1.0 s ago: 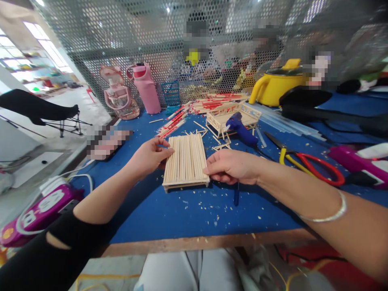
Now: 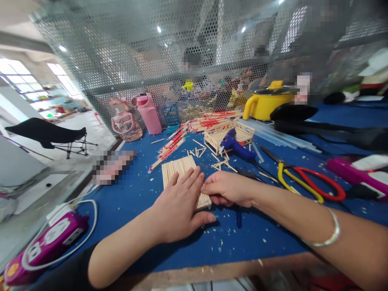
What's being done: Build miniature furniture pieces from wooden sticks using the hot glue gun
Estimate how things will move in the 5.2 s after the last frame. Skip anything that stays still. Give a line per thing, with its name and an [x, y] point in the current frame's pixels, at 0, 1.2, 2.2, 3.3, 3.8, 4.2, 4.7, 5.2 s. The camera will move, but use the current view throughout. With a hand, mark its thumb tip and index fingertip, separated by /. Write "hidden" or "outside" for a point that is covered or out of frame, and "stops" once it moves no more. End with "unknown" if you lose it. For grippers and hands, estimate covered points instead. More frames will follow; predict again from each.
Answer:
flat wooden stick platform: [182, 179] [182, 179] [181, 213] [185, 214] [189, 210] [190, 210] [187, 192] [189, 191]
left hand: [217, 219]/[206, 175] [212, 212]/[207, 177] [191, 177]/[186, 186] [192, 189]/[181, 194] [175, 200]/[175, 198] [169, 203]/[172, 201] [204, 191]/[188, 164] [216, 217]/[193, 170]
right hand: [201, 191]/[212, 199] [208, 197]/[215, 199] [200, 181]/[209, 186] [199, 187]/[207, 190] [198, 188]/[208, 191] [198, 188]/[207, 191] [210, 156]/[212, 173] [207, 161]/[206, 172]

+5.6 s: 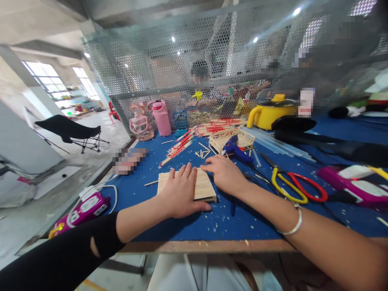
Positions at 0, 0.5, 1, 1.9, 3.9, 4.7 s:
flat wooden stick platform: [194, 186] [194, 186] [194, 186] [194, 186] [194, 186] [186, 187]
wooden stick furniture piece with rails: [231, 141] [231, 141] [231, 141] [231, 141] hidden [210, 136]
blue hot glue gun: [237, 150] [237, 150] [237, 150] [237, 150] [236, 139] [227, 142]
red and yellow scissors: [290, 182] [290, 182] [290, 182] [277, 179] [285, 185] [285, 185]
left hand: [214, 210]/[198, 169] [215, 197]/[198, 167] [152, 170]/[156, 174] [161, 163]/[163, 159] unknown
right hand: [212, 170]/[200, 169] [221, 159]/[213, 147] [223, 162]/[215, 152] [268, 173]/[273, 169] [240, 144]/[238, 133] [234, 155]/[232, 152]

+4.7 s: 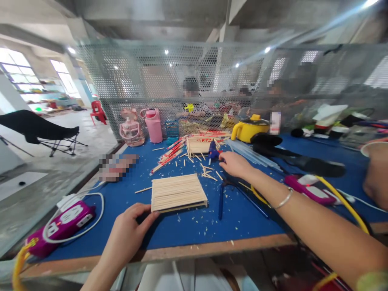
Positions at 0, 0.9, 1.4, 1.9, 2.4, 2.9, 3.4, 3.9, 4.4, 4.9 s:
wooden chopstick: hidden hidden [165, 180] [214, 233] [251, 284] [216, 164] [184, 171] [188, 169] [199, 187] [186, 206]
wooden chopstick: hidden hidden [169, 181] [217, 228] [253, 271] [223, 156] [191, 164] [184, 162] [191, 177] [191, 177]
red and clear chopstick wrapper: hidden hidden [174, 183] [216, 247] [179, 189] [160, 159] [162, 164] stops
left hand: [158, 212]/[158, 210] [141, 210]/[149, 208] [110, 213]/[126, 195] [219, 264]/[238, 273] unknown

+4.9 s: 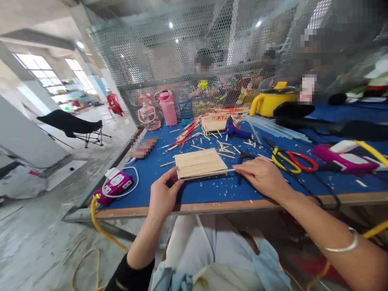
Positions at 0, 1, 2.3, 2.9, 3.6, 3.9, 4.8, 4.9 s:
flat wooden stick platform: [201, 164] [200, 164] [202, 165] [200, 166] [198, 163] [196, 161] [193, 160] [193, 160]
wooden chopstick: [207, 174] [201, 163] [203, 165] [201, 167] [203, 170] [201, 170] [206, 202] [206, 202]
left hand: [182, 178]/[178, 166] [172, 170]/[171, 165] [174, 172]/[171, 167] [177, 175]/[172, 173] [181, 178]/[178, 176] [180, 177]/[181, 171] [227, 195]/[235, 199] [228, 193]/[234, 201]
right hand: [238, 170]/[232, 169] [234, 158]/[229, 156] [236, 160]/[232, 159] [231, 160]/[230, 161] [227, 162]/[226, 164] [223, 163]/[222, 165] [237, 192]/[232, 196] [235, 193]/[230, 197]

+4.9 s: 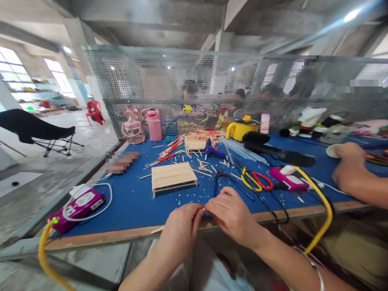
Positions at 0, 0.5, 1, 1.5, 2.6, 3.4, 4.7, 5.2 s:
dark blue cutting pliers: [226, 180] [226, 180] [219, 182] [213, 187] [210, 207] [212, 208] [218, 173] [212, 177]
wooden chopstick: [182, 221] [186, 209] [184, 208] [205, 217] [190, 201] [194, 205] [193, 224] [172, 212]
left hand: [202, 210]/[208, 218] [188, 202]/[190, 216] [187, 203]/[191, 214] [208, 212]/[213, 228] [194, 199]/[196, 217] [197, 201]/[201, 214] [202, 221]/[210, 222] [188, 213]/[189, 216]
right hand: [208, 210]/[204, 214] [240, 175]/[244, 174] [235, 183]/[234, 184] [226, 199]/[224, 192] [221, 220]/[208, 201] [208, 210]/[213, 215] [214, 176]/[227, 168] [196, 214]/[191, 219]

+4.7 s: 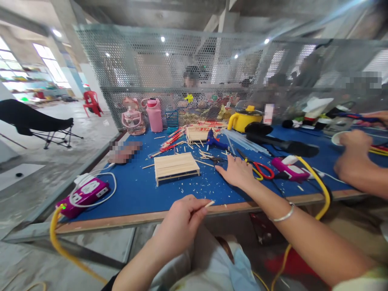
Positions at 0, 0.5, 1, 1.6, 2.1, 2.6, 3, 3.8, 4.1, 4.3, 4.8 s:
flat wooden stick platform: [176, 167] [176, 167] [175, 166] [182, 145] stops
wooden chopstick: [197, 210] [176, 200] [178, 175] [183, 147] [183, 147] [184, 151] [183, 153] stops
left hand: [206, 207]/[214, 208] [192, 200]/[192, 203] [159, 182]/[156, 169] [167, 145]/[167, 146] [167, 150]/[167, 150] [169, 154]/[166, 155] [168, 155]/[164, 157] [170, 156]/[168, 160] [168, 153]/[165, 155] [167, 154]/[163, 155] [165, 154]/[161, 155]
right hand: [217, 166]/[229, 159] [200, 201]/[195, 205] [200, 173]/[196, 175] [203, 144]/[201, 144] [202, 148]/[200, 148] [201, 148]/[199, 148] [201, 148]/[200, 146] [201, 149]/[199, 150] [199, 149]/[196, 150] [199, 149]/[197, 150] [201, 153]/[199, 145]

